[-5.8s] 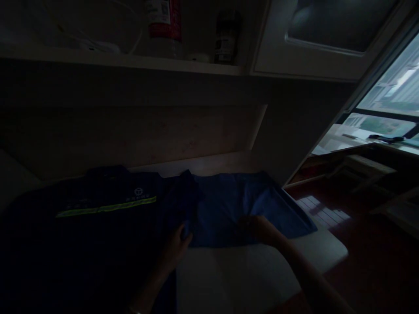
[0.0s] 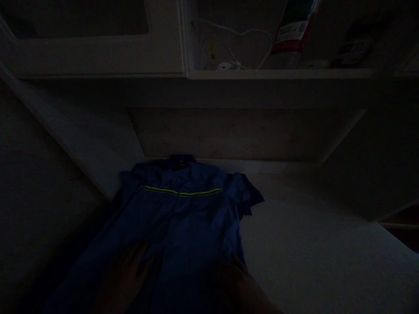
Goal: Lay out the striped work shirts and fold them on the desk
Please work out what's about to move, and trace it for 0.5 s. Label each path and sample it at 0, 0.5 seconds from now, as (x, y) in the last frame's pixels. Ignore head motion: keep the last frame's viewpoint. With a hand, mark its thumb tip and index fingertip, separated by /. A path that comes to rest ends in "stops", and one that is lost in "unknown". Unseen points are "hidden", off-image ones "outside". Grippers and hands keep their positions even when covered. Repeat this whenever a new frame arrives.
left hand: (148, 260)/(148, 246) (172, 260)/(177, 258)
right hand: (216, 294)/(208, 277) (279, 251)/(273, 244)

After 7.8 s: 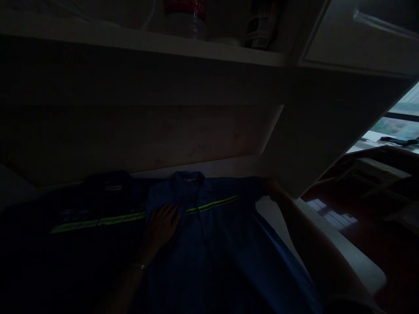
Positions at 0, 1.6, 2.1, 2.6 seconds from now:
medium blue work shirt with thin yellow stripe: (216, 244) (220, 299) (214, 275) (208, 249)
right hand: (254, 180)/(254, 179) outside unknown

